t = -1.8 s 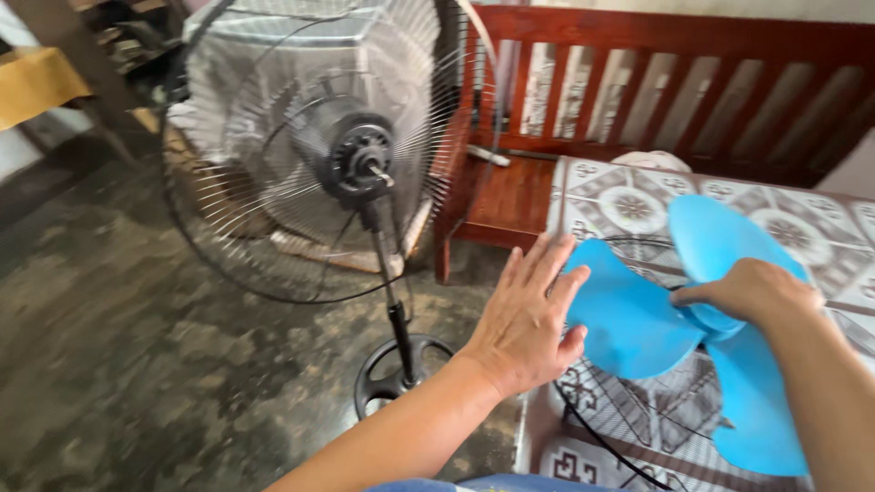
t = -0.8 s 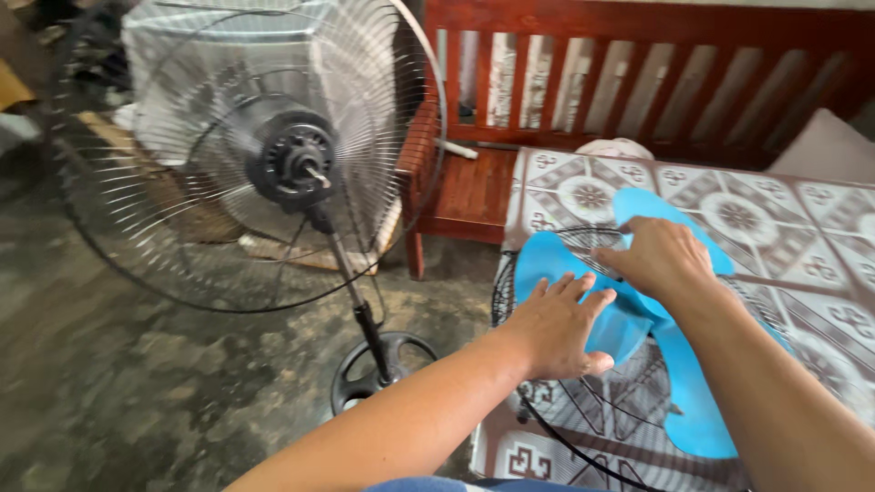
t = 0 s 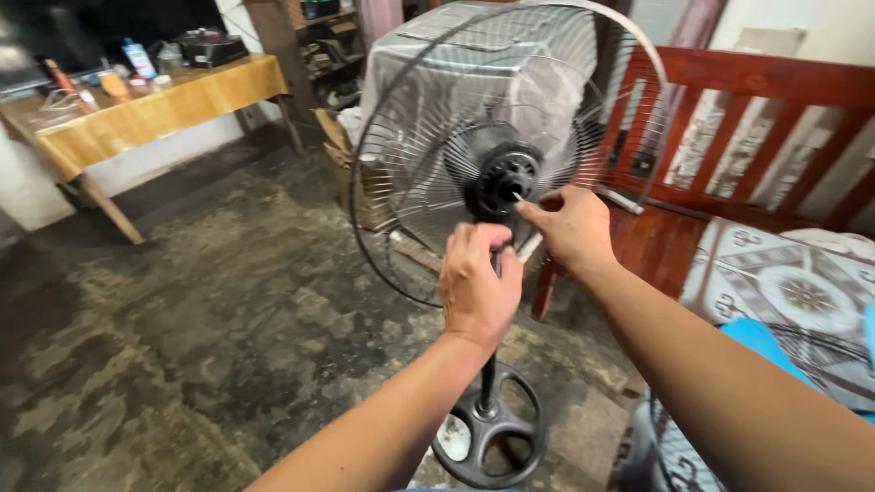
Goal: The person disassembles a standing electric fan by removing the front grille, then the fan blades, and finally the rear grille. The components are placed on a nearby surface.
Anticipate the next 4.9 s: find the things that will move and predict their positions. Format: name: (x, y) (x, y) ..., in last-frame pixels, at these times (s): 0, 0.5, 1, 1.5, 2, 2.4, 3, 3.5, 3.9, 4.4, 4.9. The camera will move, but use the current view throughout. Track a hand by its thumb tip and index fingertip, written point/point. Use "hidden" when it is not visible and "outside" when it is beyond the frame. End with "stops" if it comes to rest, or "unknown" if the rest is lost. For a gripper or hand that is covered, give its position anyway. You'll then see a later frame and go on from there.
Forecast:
left hand: (511, 253)/(506, 238) (488, 224)/(481, 172) (440, 107)/(432, 30) (441, 112)/(439, 41) (399, 130)/(407, 61) (395, 139)/(410, 66) (393, 126)/(399, 60) (395, 127)/(403, 62) (396, 127)/(405, 61) (413, 138)/(409, 67) (454, 210)/(463, 161)
right hand: (520, 207)/(542, 204) (495, 189)/(535, 189) (498, 185)/(510, 204) (501, 190)/(540, 194) (497, 194)/(538, 189) (497, 196)/(540, 188) (489, 202)/(510, 218) (491, 198)/(509, 210) (493, 200)/(519, 212) (489, 217)/(531, 202) (491, 186)/(513, 207)

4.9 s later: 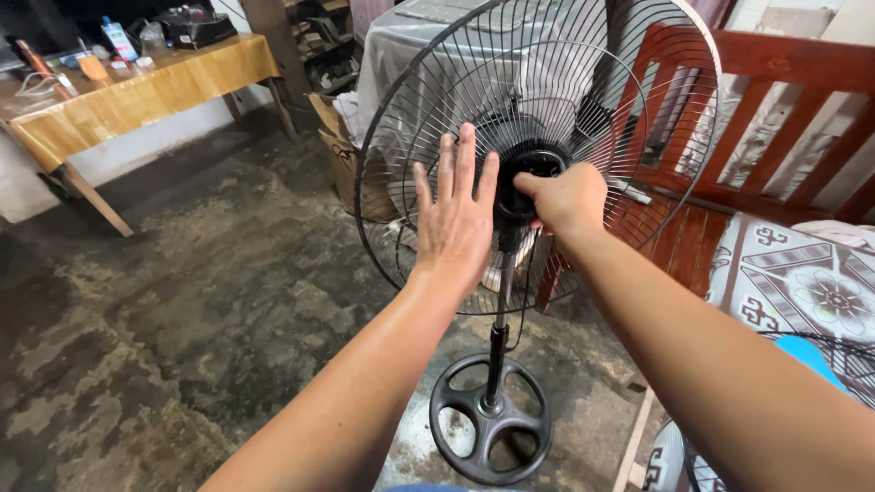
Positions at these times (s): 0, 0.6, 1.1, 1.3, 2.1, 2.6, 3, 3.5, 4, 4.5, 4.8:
left hand: (476, 206)/(488, 152) (468, 216)/(480, 163) (426, 230)/(428, 183) (425, 231)/(428, 189) (421, 227)/(427, 193) (442, 229)/(448, 194) (438, 232)/(446, 190) (428, 231)/(427, 181) (409, 221)/(400, 166) (409, 211)/(399, 166) (407, 221)/(400, 175)
right hand: (516, 179)/(537, 201) (516, 173)/(572, 162) (522, 199)/(547, 164) (511, 197)/(550, 162) (522, 174)/(564, 176) (502, 207)/(513, 176) (515, 191)/(537, 166) (517, 176)/(556, 171) (507, 191)/(555, 169) (506, 202)/(545, 165) (511, 177)/(555, 172)

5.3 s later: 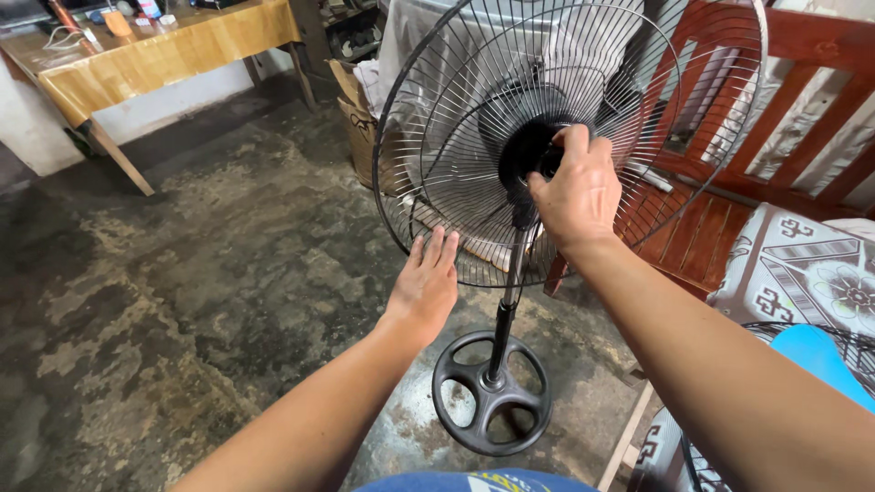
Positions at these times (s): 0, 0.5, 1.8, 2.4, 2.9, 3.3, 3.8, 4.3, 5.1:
left hand: (445, 287)/(444, 262) (456, 283)/(462, 271) (483, 256)/(489, 224) (490, 256)/(493, 225) (489, 257)/(494, 226) (494, 253)/(496, 223) (490, 259)/(497, 224) (491, 255)/(495, 222) (504, 229)/(507, 202)
right hand: (532, 177)/(568, 141) (538, 183)/(567, 151) (546, 183)/(560, 143) (535, 169)/(576, 140) (532, 159)/(578, 136) (534, 168)/(578, 142) (541, 178)/(551, 148) (539, 154)/(582, 159) (534, 163)/(585, 144)

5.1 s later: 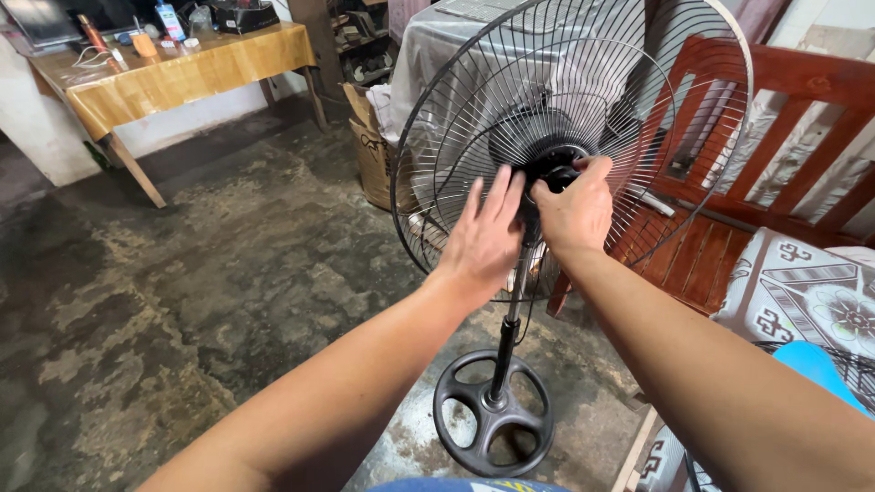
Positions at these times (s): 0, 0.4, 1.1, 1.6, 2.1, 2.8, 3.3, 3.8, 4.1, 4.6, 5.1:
left hand: (507, 244)/(510, 218) (491, 136)/(508, 99) (415, 168)/(396, 96) (409, 178)/(393, 97) stops
right hand: (537, 182)/(585, 164) (539, 196)/(573, 158) (537, 197)/(568, 156) (536, 191)/(579, 163) (537, 173)/(587, 169) (534, 197)/(575, 160) (542, 181)/(590, 175) (535, 183)/(589, 165) (538, 173)/(592, 166) (539, 202)/(571, 159) (543, 172)/(588, 168)

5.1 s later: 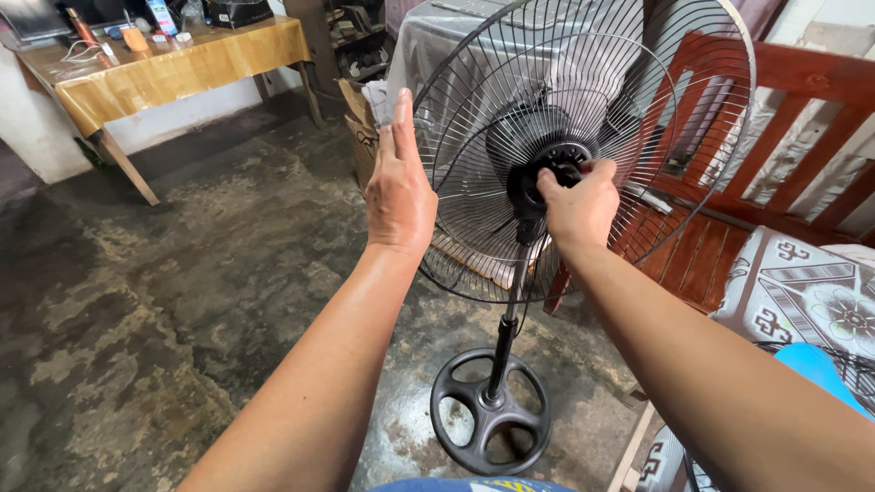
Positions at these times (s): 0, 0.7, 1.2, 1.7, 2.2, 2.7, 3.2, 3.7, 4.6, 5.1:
right hand: (543, 171)/(588, 167) (538, 180)/(589, 159) (537, 192)/(572, 159) (544, 170)/(594, 171) (541, 195)/(582, 164) (542, 176)/(596, 170) (534, 202)/(575, 171) (542, 194)/(584, 176) (547, 212)/(547, 186) (546, 190)/(591, 184)

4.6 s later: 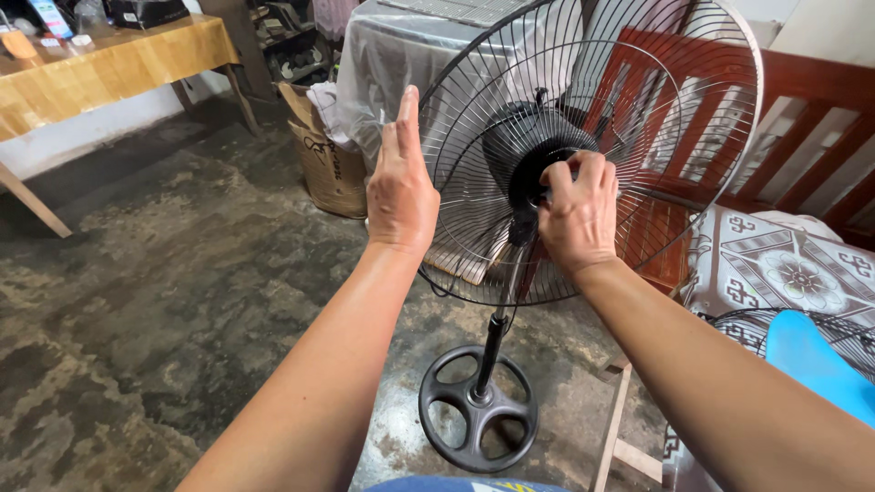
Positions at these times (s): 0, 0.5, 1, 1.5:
left hand: (409, 166)/(406, 88) (412, 161)/(406, 86) (411, 162)/(409, 83) (442, 141)/(432, 120)
right hand: (549, 203)/(550, 177) (545, 181)/(586, 173) (538, 182)/(589, 164) (554, 200)/(560, 168)

